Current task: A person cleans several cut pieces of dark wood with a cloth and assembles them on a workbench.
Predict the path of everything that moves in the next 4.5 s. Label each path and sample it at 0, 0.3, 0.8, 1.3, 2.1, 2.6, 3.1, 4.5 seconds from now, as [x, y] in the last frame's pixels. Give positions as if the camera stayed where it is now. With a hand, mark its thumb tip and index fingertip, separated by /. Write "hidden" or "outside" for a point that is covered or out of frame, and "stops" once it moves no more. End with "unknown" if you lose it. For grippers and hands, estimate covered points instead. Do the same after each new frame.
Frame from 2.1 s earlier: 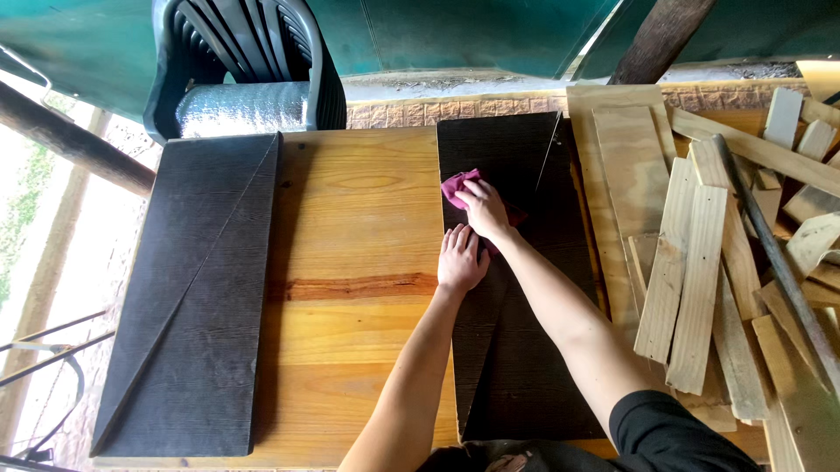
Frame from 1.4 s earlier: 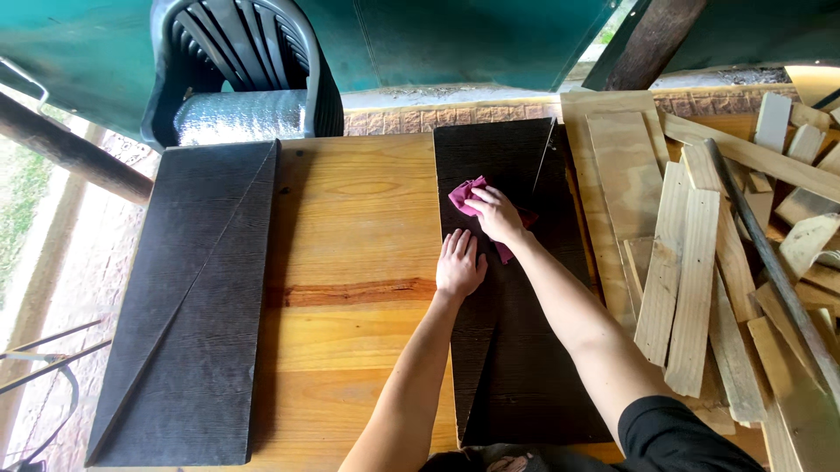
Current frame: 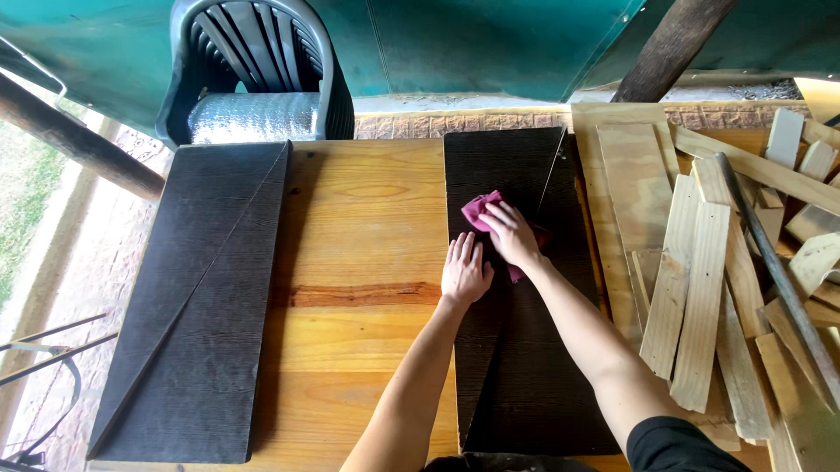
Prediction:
magenta cloth: [483, 211] [502, 202] [525, 210] [522, 202] [513, 187] [493, 188] [477, 176] [462, 168]
left hand: [489, 263]/[481, 241] [488, 262]/[480, 240] [490, 261]/[482, 240] [506, 230]/[485, 208] [502, 227]/[482, 206] [499, 228]/[481, 206] [497, 229]/[480, 206] [479, 221]/[470, 202]
right hand: [490, 228]/[477, 213] [493, 213]/[493, 195] [509, 216]/[518, 196] [517, 214]/[512, 195] [511, 198]/[505, 181] [493, 204]/[485, 187] [479, 192]/[469, 176] [473, 180]/[458, 172]

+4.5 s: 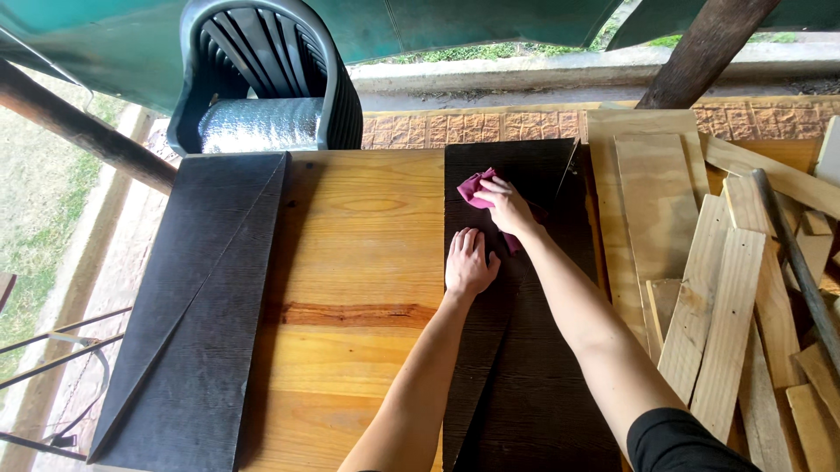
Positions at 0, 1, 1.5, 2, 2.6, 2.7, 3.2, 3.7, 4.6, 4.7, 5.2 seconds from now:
magenta cloth: [478, 190] [474, 187] [474, 207] [485, 180] [494, 181] [492, 178] [499, 195] [509, 183] [527, 193] [533, 192] [533, 189]
left hand: [492, 254]/[483, 232] [495, 255]/[486, 233] [498, 259]/[487, 234] [507, 258]/[485, 229] [517, 256]/[491, 231] [516, 255]/[490, 230] [520, 256]/[491, 233] stops
right hand: [489, 204]/[473, 195] [486, 201]/[468, 193] [493, 219]/[470, 214] [476, 191]/[473, 176] [491, 195]/[489, 185] [486, 190]/[485, 178] [502, 211]/[492, 200] [506, 196]/[498, 182] [519, 201]/[517, 184] [527, 197]/[525, 183] [525, 191]/[523, 176]

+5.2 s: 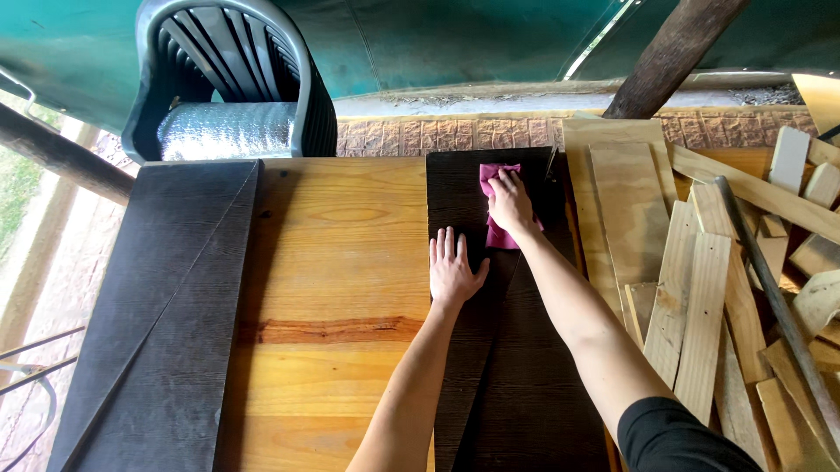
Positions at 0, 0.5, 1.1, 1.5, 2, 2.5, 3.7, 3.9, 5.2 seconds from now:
magenta cloth: [499, 191] [513, 180] [518, 178] [515, 172] [513, 179] [523, 157] [485, 149] [460, 159] [464, 153]
left hand: [489, 261]/[462, 235] [489, 261]/[464, 236] [491, 261]/[465, 236] [491, 261]/[467, 234] [481, 254]/[459, 229] [482, 226]/[462, 206] [483, 220]/[464, 203] stops
right hand: [492, 194]/[489, 179] [499, 179]/[506, 161] [515, 191]/[514, 170] [502, 180]/[508, 157] [509, 196]/[508, 180] [514, 174]/[517, 152] [478, 163]/[467, 141] [465, 178]/[445, 161] [460, 169]/[447, 149]

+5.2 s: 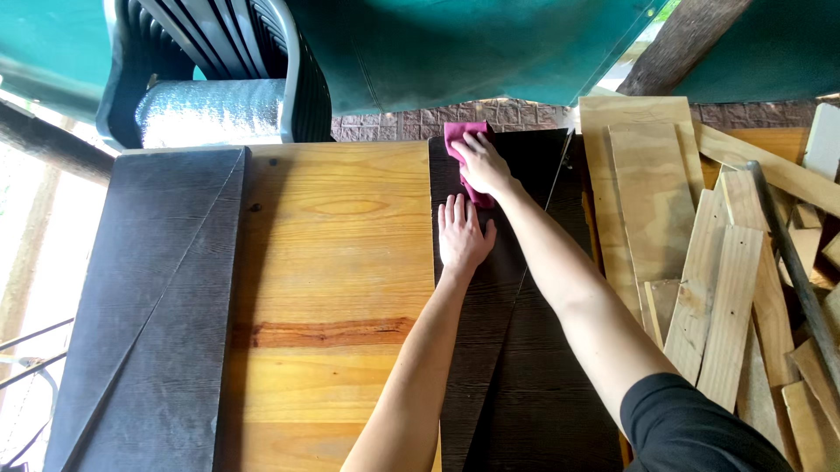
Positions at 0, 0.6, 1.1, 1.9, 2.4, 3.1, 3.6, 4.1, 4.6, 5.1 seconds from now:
magenta cloth: [466, 144] [443, 177] [484, 211] [522, 358] [538, 379] [551, 406] [599, 456] [724, 465] [746, 448] [733, 436]
left hand: [491, 221]/[471, 202] [475, 230]/[472, 226] [474, 265]/[478, 252] [494, 406]/[476, 374] [493, 424]/[466, 393] [500, 437]/[481, 400] [540, 462]/[530, 424] [606, 453]/[594, 414] [688, 443]/[689, 406] [681, 441]/[680, 406]
right hand: [462, 162]/[447, 140] [450, 193]/[433, 181] [495, 225]/[475, 207] [546, 393]/[523, 369] [561, 415]/[541, 392] [571, 450]/[558, 423] outside outside outside/[788, 465] [722, 463]/[752, 446]

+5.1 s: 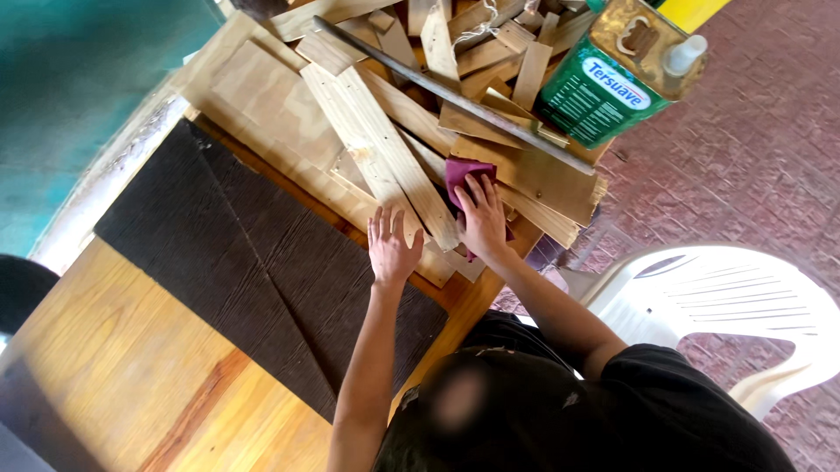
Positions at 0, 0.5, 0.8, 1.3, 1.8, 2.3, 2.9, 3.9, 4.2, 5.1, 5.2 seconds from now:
magenta cloth: [470, 186] [480, 186] [491, 189] stops
left hand: [422, 229]/[402, 210] [389, 262]/[367, 247] [355, 293]/[330, 281] [318, 364]/[286, 356] [298, 398]/[267, 391] [293, 400]/[264, 396] [310, 417]/[283, 422] outside outside outside outside
right hand: [460, 214]/[455, 188] [441, 222]/[442, 196] [387, 257]/[381, 238] [336, 320]/[325, 300] [327, 352]/[319, 329] [315, 352]/[305, 328] [322, 367]/[307, 347] outside outside outside outside

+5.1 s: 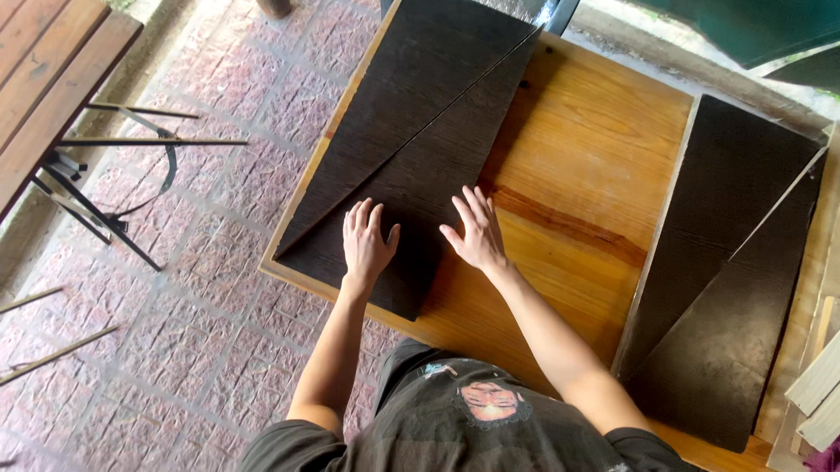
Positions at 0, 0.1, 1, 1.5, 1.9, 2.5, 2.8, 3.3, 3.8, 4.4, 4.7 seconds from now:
dark triangular wood piece: [415, 199] [415, 199] [418, 199] [424, 210] [424, 208] [420, 209] [421, 209] [428, 210] [442, 200] [475, 211] [506, 219]
left hand: [398, 225]/[381, 205] [400, 227]/[383, 206] [399, 234]/[362, 204] [399, 240]/[363, 214] [390, 216]/[354, 200] [391, 208]/[357, 200] [389, 202]/[359, 202] [389, 203]/[361, 206] [393, 195]/[368, 202] [440, 187]/[423, 210] [470, 193]/[451, 220]
right hand: [440, 226]/[453, 199] [433, 221]/[447, 193] [430, 222]/[442, 190] [438, 234]/[449, 201] [438, 230]/[472, 195] [463, 199]/[475, 189] [475, 193]/[477, 190] [493, 177]/[479, 191] [490, 176]/[490, 182] [529, 179]/[525, 186] [556, 181]/[568, 182]

